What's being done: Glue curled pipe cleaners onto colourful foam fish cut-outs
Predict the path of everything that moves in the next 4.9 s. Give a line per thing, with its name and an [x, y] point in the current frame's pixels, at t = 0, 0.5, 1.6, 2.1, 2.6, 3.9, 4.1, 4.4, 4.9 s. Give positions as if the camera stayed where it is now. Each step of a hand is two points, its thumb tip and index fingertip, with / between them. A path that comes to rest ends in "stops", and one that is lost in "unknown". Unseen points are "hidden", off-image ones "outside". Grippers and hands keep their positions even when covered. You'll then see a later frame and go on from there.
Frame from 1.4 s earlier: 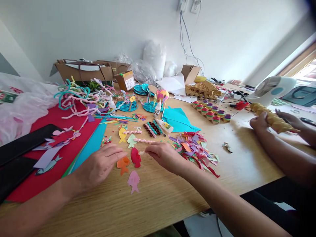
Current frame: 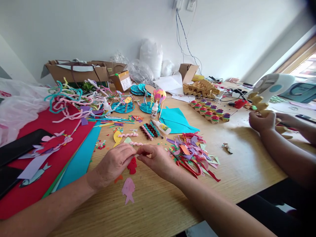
left hand: [134, 153]/[137, 157] [132, 154]/[134, 157] [132, 159]/[138, 161] [131, 158]/[139, 161] [132, 158]/[137, 162] [130, 159]/[136, 164] [129, 158]/[137, 163] [128, 158]/[137, 163] [126, 157]/[136, 160]

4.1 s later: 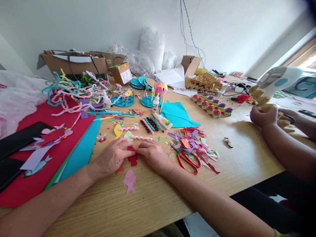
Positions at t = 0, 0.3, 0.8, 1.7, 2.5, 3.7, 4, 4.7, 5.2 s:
cream curled pipe cleaner: hidden hidden hidden hidden [136, 152] [136, 154] [136, 153] [142, 150] [143, 149]
left hand: [130, 151]/[138, 156] [129, 151]/[138, 156] [127, 150]/[137, 153] [129, 151]/[138, 156] [123, 153]/[135, 155] [128, 157]/[138, 156] [123, 156]/[136, 154] [123, 158]/[133, 160] [118, 154]/[132, 154]
right hand: [138, 153]/[134, 154] [137, 153]/[136, 156] [137, 154]/[135, 155] [138, 154]/[136, 155] [137, 151]/[137, 153] [141, 152]/[136, 156] [141, 151]/[135, 154] [147, 145]/[143, 146] [147, 126]/[146, 127]

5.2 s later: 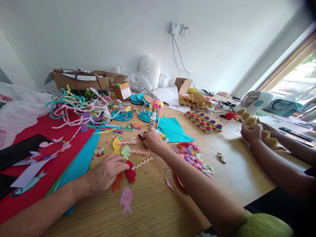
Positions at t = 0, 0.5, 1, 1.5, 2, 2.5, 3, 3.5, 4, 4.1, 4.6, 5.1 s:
dark brown curled pipe cleaner: [144, 136] [141, 133] [152, 139] [144, 170] [149, 183] [143, 194] [143, 181] [136, 194] [135, 196] [135, 196] [132, 196] [132, 196]
orange foam fish: [117, 182] [117, 182] [117, 182] [117, 182] [115, 181] [110, 186] [110, 188] [110, 182] stops
left hand: [116, 169]/[130, 169] [112, 164]/[128, 163] [105, 164]/[122, 162] [104, 181]/[116, 179] [109, 182]/[117, 184] [92, 187]/[107, 188] [105, 188]/[115, 183] [113, 203]/[134, 195] [119, 204]/[138, 196] [118, 204]/[136, 195] [120, 206]/[134, 197] [121, 204]/[133, 197]
right hand: [144, 140]/[144, 141] [145, 137]/[144, 138] [150, 137]/[150, 135] [151, 174]/[145, 170] [151, 182]/[143, 175] [147, 193]/[136, 197] [149, 182]/[142, 183] [143, 193]/[132, 195] [141, 195]/[130, 195] [141, 195]/[130, 195] [139, 202]/[131, 197] [139, 201]/[131, 195]

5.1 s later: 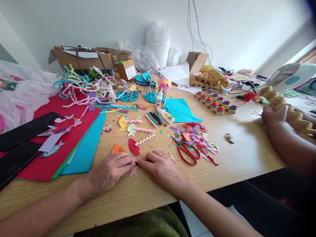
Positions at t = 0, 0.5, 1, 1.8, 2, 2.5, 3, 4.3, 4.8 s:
cream curled pipe cleaner: [145, 140] [145, 140] [145, 140] [145, 140] [145, 140] hidden hidden hidden [138, 141]
dark brown curled pipe cleaner: [137, 163] [137, 164] [136, 164] [145, 162] stops
orange foam fish: [118, 150] [118, 150] [118, 150] [118, 150] [116, 152] [117, 152] [102, 153] [106, 178] [106, 180]
left hand: [127, 168]/[138, 164] [121, 168]/[137, 162] [124, 169]/[137, 167] [105, 165]/[121, 166] [102, 161]/[115, 159] [109, 154]/[114, 157] [91, 155]/[99, 156] [89, 182]/[107, 177] [113, 151]/[126, 154]
right hand: [143, 168]/[137, 163] [143, 168]/[138, 164] [143, 167]/[138, 164] [149, 150]/[145, 152] [136, 145]/[136, 148] [129, 145]/[126, 146] [131, 144]/[127, 145] [135, 136]/[119, 135] [141, 141]/[138, 142]

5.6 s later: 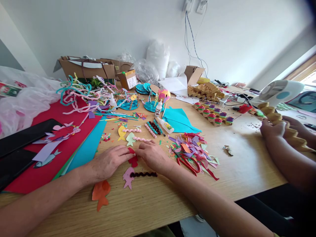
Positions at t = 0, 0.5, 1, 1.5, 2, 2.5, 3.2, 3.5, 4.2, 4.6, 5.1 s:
cream curled pipe cleaner: hidden hidden hidden [137, 154] [143, 152] stops
dark brown curled pipe cleaner: [155, 128] [155, 128] [155, 128] [155, 128] [155, 128] [155, 128] [155, 128] [153, 126] [160, 117] [137, 169] [113, 196]
orange foam fish: [101, 194] [101, 194] [101, 194] [101, 194] [101, 194] [101, 194] [101, 194] [101, 194] [101, 194] [101, 194] [95, 198]
left hand: [123, 156]/[136, 156] [128, 158]/[136, 158] [127, 158]/[137, 159] [119, 158]/[133, 158] [122, 157]/[133, 159] [118, 159]/[131, 159] [115, 159]/[130, 159] [114, 159]/[130, 160] [103, 157]/[116, 156] [97, 196]/[106, 188] [89, 197]/[103, 196]
right hand: [138, 155]/[137, 155] [138, 156]/[137, 158] [138, 155]/[135, 157] [140, 153]/[138, 154] [151, 143]/[149, 144] [152, 129]/[150, 130] [161, 123]/[157, 124] [157, 127]/[155, 128] [160, 119]/[158, 120] [144, 170]/[132, 170] [120, 196]/[119, 201]

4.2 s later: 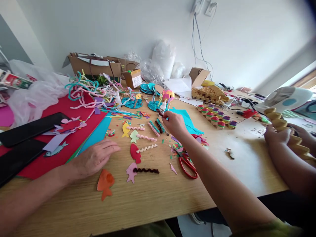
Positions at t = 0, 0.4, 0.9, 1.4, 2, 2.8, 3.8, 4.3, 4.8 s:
dark brown curled pipe cleaner: [164, 117] [141, 164] [116, 189] [111, 188] [109, 187] [108, 191] [109, 187] stops
orange foam fish: [105, 183] [105, 186] [100, 189] [98, 193] [98, 194] [98, 192] stops
left hand: [108, 151]/[120, 151] [102, 186]/[110, 180] [95, 186]/[107, 187] [87, 190]/[108, 183] [99, 186]/[109, 184] [102, 186]/[105, 191] [94, 187]/[109, 182] [94, 191]/[111, 187] [95, 192]/[109, 188]
right hand: [164, 118]/[162, 119] [148, 165]/[137, 164] [124, 188]/[122, 193] [119, 190]/[119, 193] [117, 187]/[115, 191] [115, 190]/[111, 194] [114, 186]/[114, 190] [113, 185]/[115, 190] [114, 187]/[115, 191]

